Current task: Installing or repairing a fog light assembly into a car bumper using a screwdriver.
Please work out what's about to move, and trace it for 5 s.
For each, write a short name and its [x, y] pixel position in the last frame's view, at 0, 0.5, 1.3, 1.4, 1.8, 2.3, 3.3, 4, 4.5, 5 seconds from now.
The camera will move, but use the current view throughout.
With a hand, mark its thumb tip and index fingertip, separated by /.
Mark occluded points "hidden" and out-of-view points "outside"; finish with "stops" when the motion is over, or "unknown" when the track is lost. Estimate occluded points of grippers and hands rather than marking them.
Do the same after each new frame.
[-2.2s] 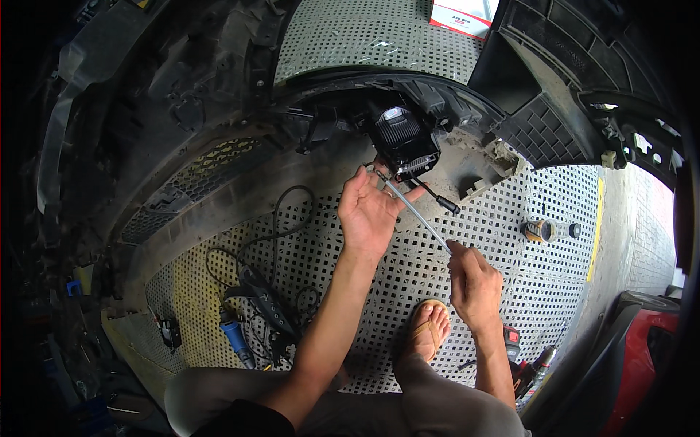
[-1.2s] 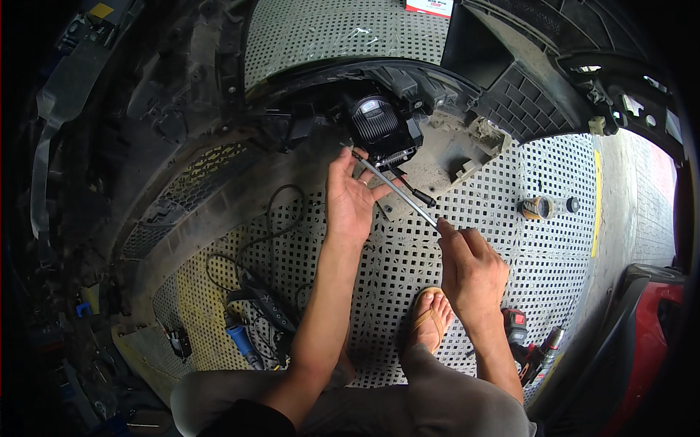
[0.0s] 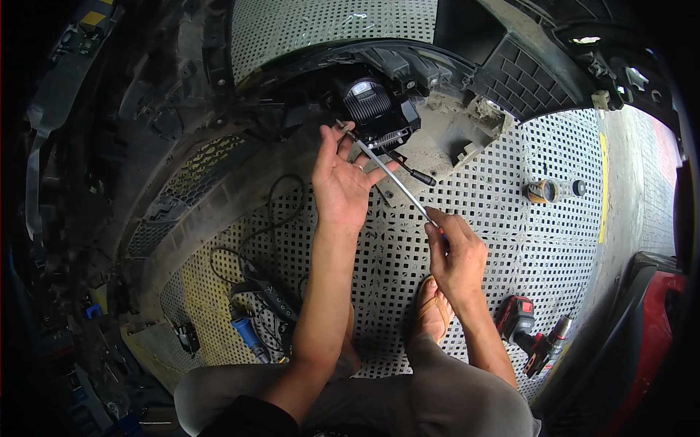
blue-handled screwdriver: [418, 206] [430, 207] [445, 184] [444, 184] [442, 183] [438, 179] [453, 187] [460, 186] [459, 184] [462, 177]
small metal screw: [342, 126] [366, 118] hidden hidden hidden hidden hidden hidden hidden hidden
left hand: [323, 130]/[355, 125] [350, 116]/[358, 114] [334, 111]/[356, 116] [337, 110]/[357, 116] [340, 112]/[358, 117] [345, 112]/[362, 117] stops
right hand: [433, 228]/[430, 214] [447, 240]/[448, 225] [456, 207]/[454, 195] [455, 204]/[454, 192] [452, 205]/[452, 195] [448, 203]/[449, 195] [462, 222]/[463, 195] [462, 221]/[470, 199] [467, 207]/[471, 206] [479, 202]/[474, 215]

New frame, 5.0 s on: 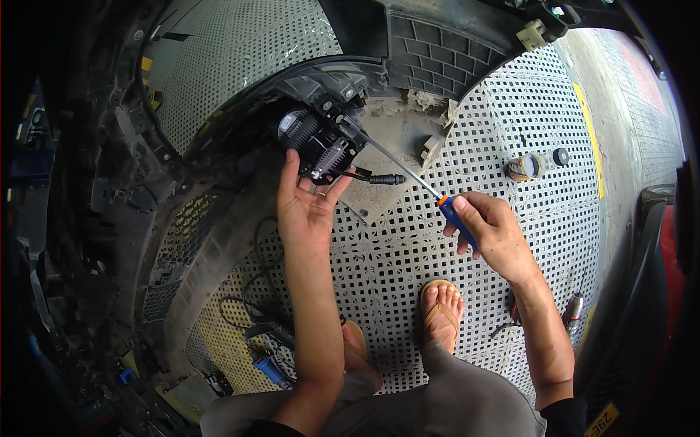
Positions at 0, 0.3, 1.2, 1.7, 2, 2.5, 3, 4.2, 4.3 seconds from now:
left hand: [287, 152]/[310, 147] [288, 153]/[309, 148] [279, 161]/[302, 150] [278, 159]/[301, 149] [282, 158]/[304, 148] [290, 155]/[312, 150] [292, 155]/[314, 149] [288, 146]/[302, 134] [288, 145]/[303, 134]
right hand: [446, 208]/[447, 219] [442, 223]/[461, 211] [442, 222]/[452, 206] [445, 220]/[449, 209] [450, 219]/[452, 212] [453, 220]/[449, 209] [443, 222]/[446, 193] [452, 199]/[443, 217] [453, 195]/[442, 217]

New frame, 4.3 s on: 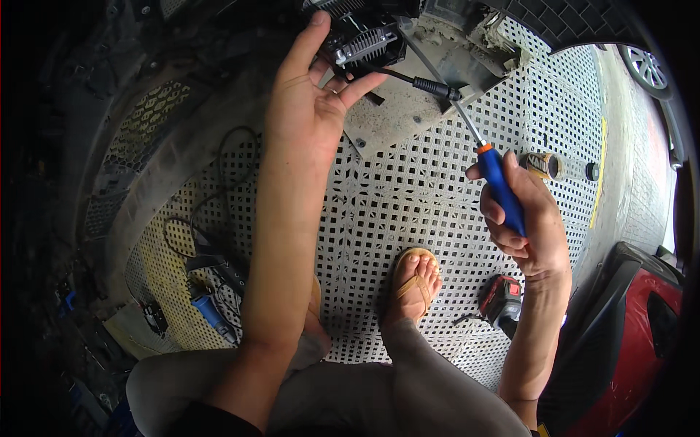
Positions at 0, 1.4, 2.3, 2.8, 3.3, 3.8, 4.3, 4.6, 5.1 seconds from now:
blue-handled screwdriver: [468, 123] [464, 115] [461, 118] [462, 120] [460, 117] [456, 114] [456, 114] [461, 116] [452, 121]
black fog light assembly: [361, 32] [349, 34] stops
left hand: [321, 19]/[336, 23] [311, 20]/[332, 31] [300, 18]/[327, 31] [303, 22]/[324, 30] [308, 28]/[330, 38] stops
right hand: [505, 157]/[475, 178] [481, 179]/[501, 151] [487, 167]/[476, 163] [503, 155]/[467, 167] [497, 161]/[465, 157] [503, 157]/[466, 153] [486, 175]/[466, 148] [470, 179]/[477, 134] [464, 188]/[486, 138]

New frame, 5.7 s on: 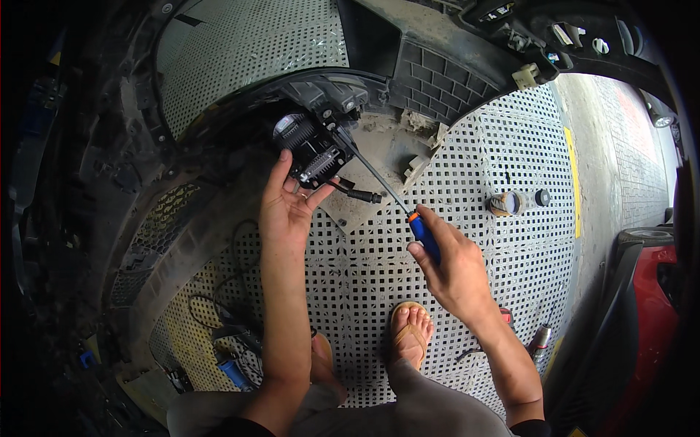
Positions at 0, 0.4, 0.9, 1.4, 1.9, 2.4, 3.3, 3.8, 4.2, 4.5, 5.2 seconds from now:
blue-handled screwdriver: [397, 201] [397, 197] [388, 201] [384, 204] [385, 205] [385, 204] [414, 286] [433, 198] stops
black fog light assembly: [312, 150] [307, 148] [302, 148] [301, 153] [296, 156] [302, 155] [321, 138] [321, 138] [321, 137] [324, 138] [316, 138]
left hand: [283, 152]/[301, 151] [279, 152]/[296, 149] [270, 152]/[287, 146] [270, 155]/[293, 148] [262, 156]/[284, 145] [269, 157]/[293, 147] [248, 150]/[292, 147] [261, 116]/[298, 144] [290, 118]/[307, 130] [290, 119]/[307, 132] [271, 119]/[304, 141]
right hand: [416, 244]/[426, 209] [420, 252]/[429, 213] [411, 251]/[425, 208] [412, 243]/[413, 214] [418, 241]/[402, 232] [417, 241]/[409, 230] [418, 325]/[427, 308] [362, 234]/[401, 180] [302, 173]/[350, 127] [303, 171]/[353, 132] [298, 176]/[347, 125]

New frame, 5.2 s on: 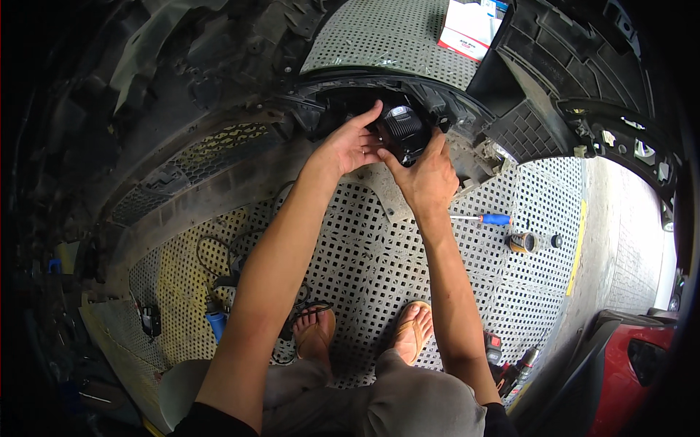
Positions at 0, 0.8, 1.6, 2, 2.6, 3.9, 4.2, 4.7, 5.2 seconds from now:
blue-handled screwdriver: [472, 217] [472, 217] [462, 223] [461, 241] [455, 215] [452, 207] [462, 204] [461, 205] [456, 204]
black fog light assembly: [404, 133] [399, 131] [388, 139] [390, 142] [392, 145] [394, 145] stops
left hand: [379, 101]/[389, 131] [387, 106]/[388, 126] [395, 112]/[395, 125] [394, 115]/[397, 128] [393, 116]/[398, 126] [397, 117]/[401, 126] [398, 118]/[402, 127] stops
right hand: [384, 157]/[437, 133] [385, 152]/[431, 139] [477, 231]/[478, 219] [473, 261]/[480, 252] [461, 249]/[464, 231] [467, 238]/[454, 230] [474, 233]/[456, 230] [467, 237]/[464, 219] [458, 249]/[467, 213]

